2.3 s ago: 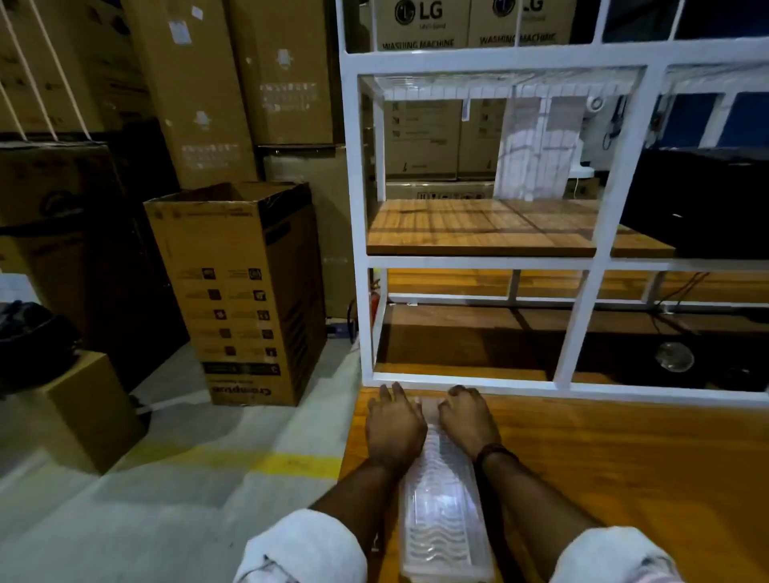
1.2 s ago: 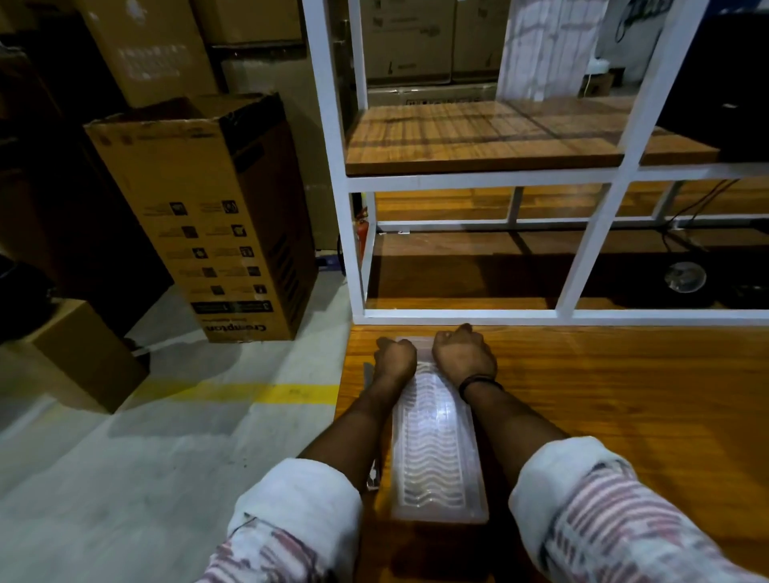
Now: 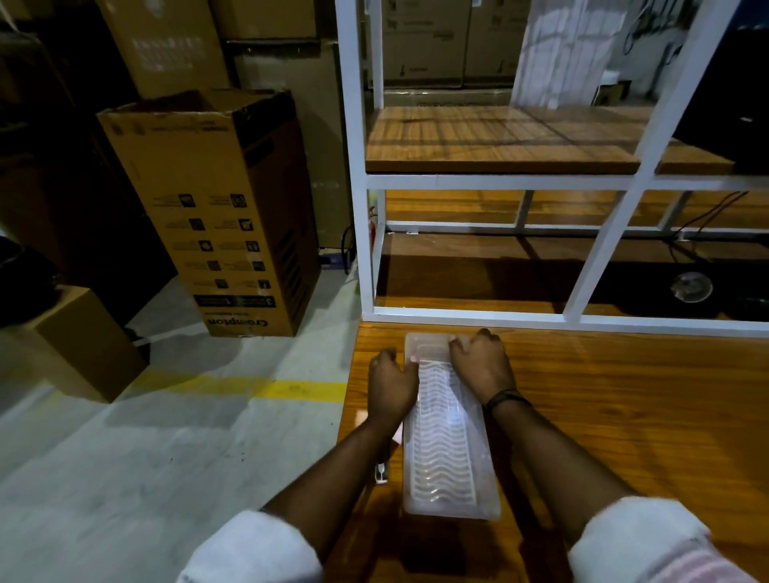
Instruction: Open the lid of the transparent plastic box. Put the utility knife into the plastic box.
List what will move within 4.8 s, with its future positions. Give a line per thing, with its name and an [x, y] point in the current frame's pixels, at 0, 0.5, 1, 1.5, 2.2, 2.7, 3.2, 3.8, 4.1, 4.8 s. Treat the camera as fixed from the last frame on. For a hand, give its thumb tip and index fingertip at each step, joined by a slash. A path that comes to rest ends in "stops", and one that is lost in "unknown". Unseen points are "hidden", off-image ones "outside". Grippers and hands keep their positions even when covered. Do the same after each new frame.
transparent plastic lid: [445, 420] [449, 414] [450, 415] [452, 412] [455, 414] [516, 400] [538, 417] [536, 422] stops
left hand: [417, 358]/[404, 359] [422, 372]/[422, 363] [410, 400]/[424, 392] [406, 403]/[418, 383] [405, 405]/[421, 384] [414, 412]/[426, 391] [417, 412]/[418, 381] [389, 423]/[369, 407] [391, 427]/[362, 421] [380, 429]/[372, 438]
right hand: [454, 338]/[473, 343] [460, 357]/[477, 358] [463, 396]/[473, 401] [446, 397]/[483, 385] [406, 409]/[470, 388] [532, 369]/[530, 386] [567, 427]/[564, 403] [546, 418]/[554, 405] [517, 410]/[525, 390] [522, 417]/[523, 398]

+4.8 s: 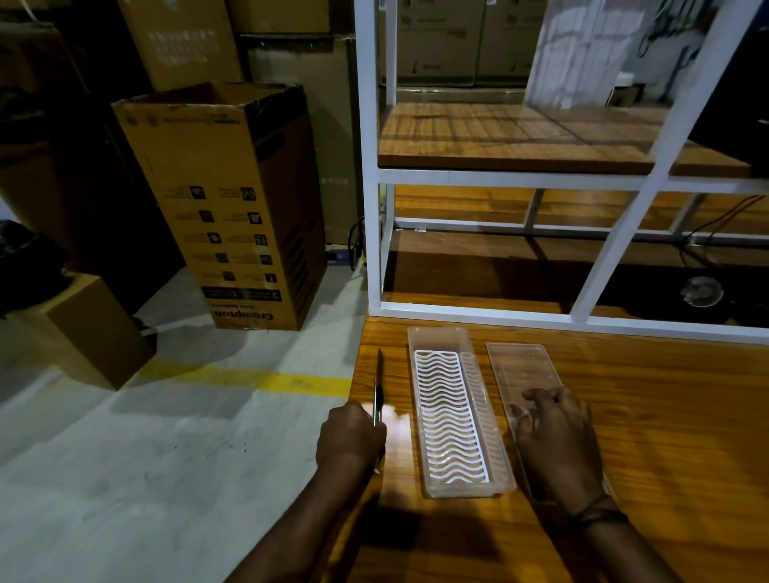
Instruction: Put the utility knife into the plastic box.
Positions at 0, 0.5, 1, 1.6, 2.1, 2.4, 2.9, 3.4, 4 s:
metal utility knife: [379, 408] [403, 385] [445, 370] [453, 372] [445, 368] [445, 365] [451, 386] [443, 412] [446, 416]
left hand: [384, 421]/[376, 430] [409, 393]/[401, 402] [460, 408]/[441, 370] [461, 445]/[448, 351] [454, 428]/[443, 352] [456, 421]/[446, 355] [428, 396]/[425, 366] [425, 408]/[415, 375] [423, 411]/[417, 377]
right hand: [527, 414]/[528, 396] [498, 387]/[494, 371] [438, 327]/[430, 353] [448, 341]/[437, 339] [439, 363]/[432, 341] [439, 372]/[438, 341] [444, 396]/[452, 351] [437, 417]/[435, 380] [435, 424]/[441, 371]

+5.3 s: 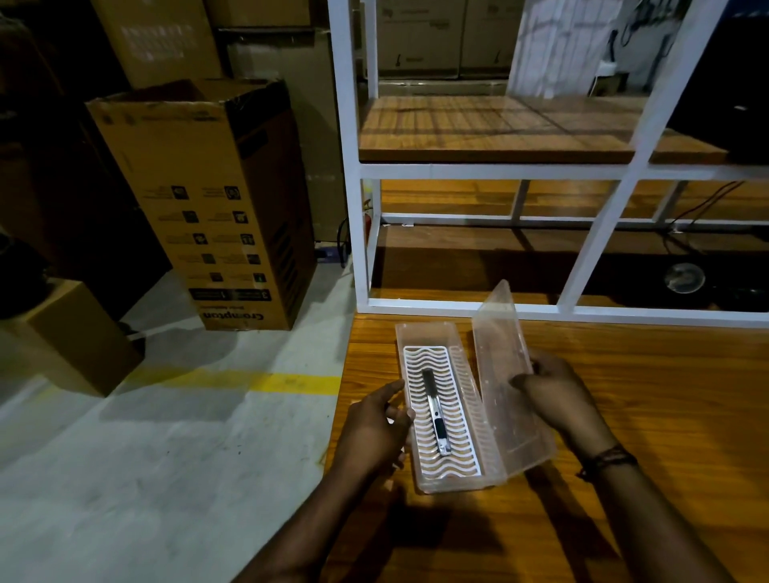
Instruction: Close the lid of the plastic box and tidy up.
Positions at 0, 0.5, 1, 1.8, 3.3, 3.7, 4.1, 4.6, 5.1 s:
transparent plastic lid: [509, 380] [459, 379] [444, 399] [442, 399] [443, 395] [442, 394] [444, 394] [440, 401] [441, 402]
left hand: [412, 404]/[405, 373] [413, 405]/[404, 372] [414, 407]/[401, 376] [401, 440]/[402, 379] [422, 469]/[413, 444] [416, 468]/[414, 441] [414, 406]/[403, 364] [404, 402]/[402, 356] [402, 368]/[395, 331]
right hand: [510, 376]/[500, 356] [436, 387]/[444, 346] [415, 404]/[431, 364] [401, 411]/[434, 364] [478, 435]/[496, 476] [474, 439]/[493, 474] [471, 389]/[473, 370] [469, 381]/[470, 358] [460, 362]/[458, 338]

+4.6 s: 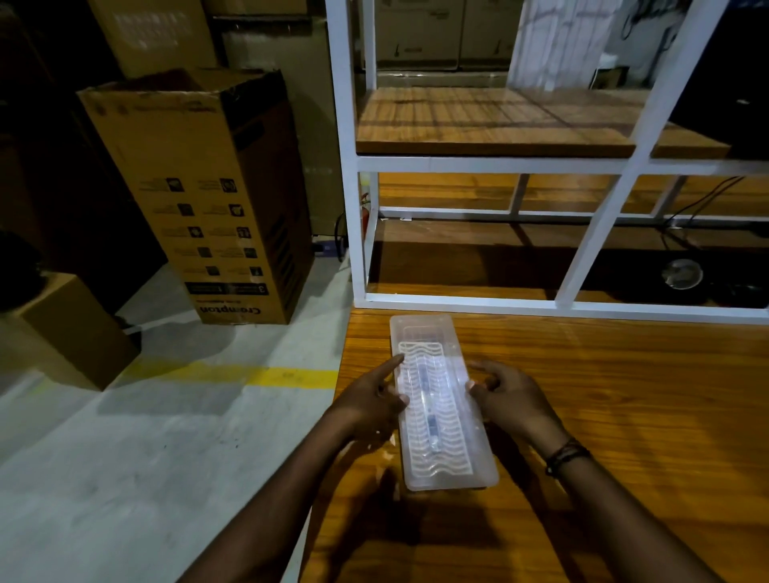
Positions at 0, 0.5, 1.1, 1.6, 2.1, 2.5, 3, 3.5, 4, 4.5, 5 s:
left hand: [400, 398]/[399, 352] [399, 363]/[392, 327] [398, 368]/[397, 315] [398, 371]/[398, 317] [399, 377]/[399, 348] [393, 407]/[397, 356] [395, 419]/[398, 380] [394, 475]/[407, 369] [428, 484]/[399, 445] [426, 483]/[408, 426] [397, 461]/[409, 369]
right hand: [467, 377]/[468, 353] [457, 357]/[455, 334] [442, 359]/[442, 316] [442, 360]/[439, 321] [461, 369]/[452, 359] [456, 385]/[449, 358] [460, 395]/[456, 387] [487, 467]/[453, 378] [452, 484]/[452, 413] [451, 481]/[452, 412] [449, 465]/[445, 375]

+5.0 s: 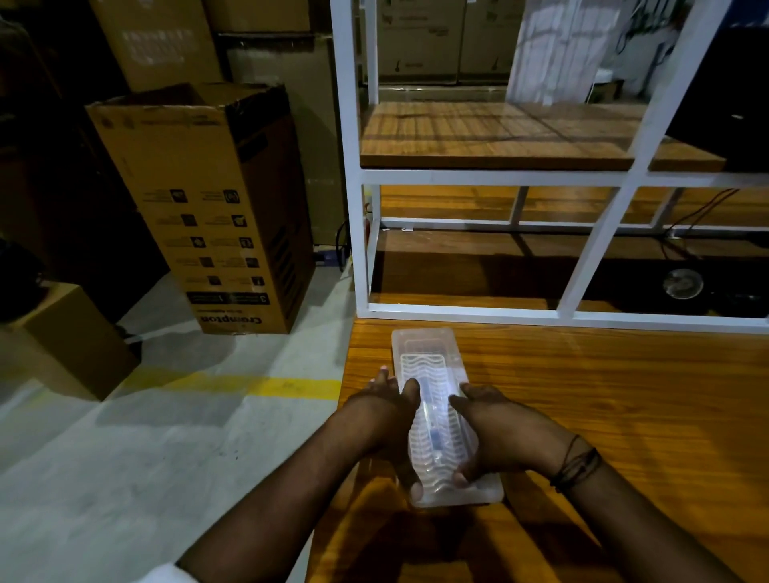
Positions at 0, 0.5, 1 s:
right hand: [455, 476]/[449, 385] [455, 477]/[448, 401] [453, 473]/[445, 389]

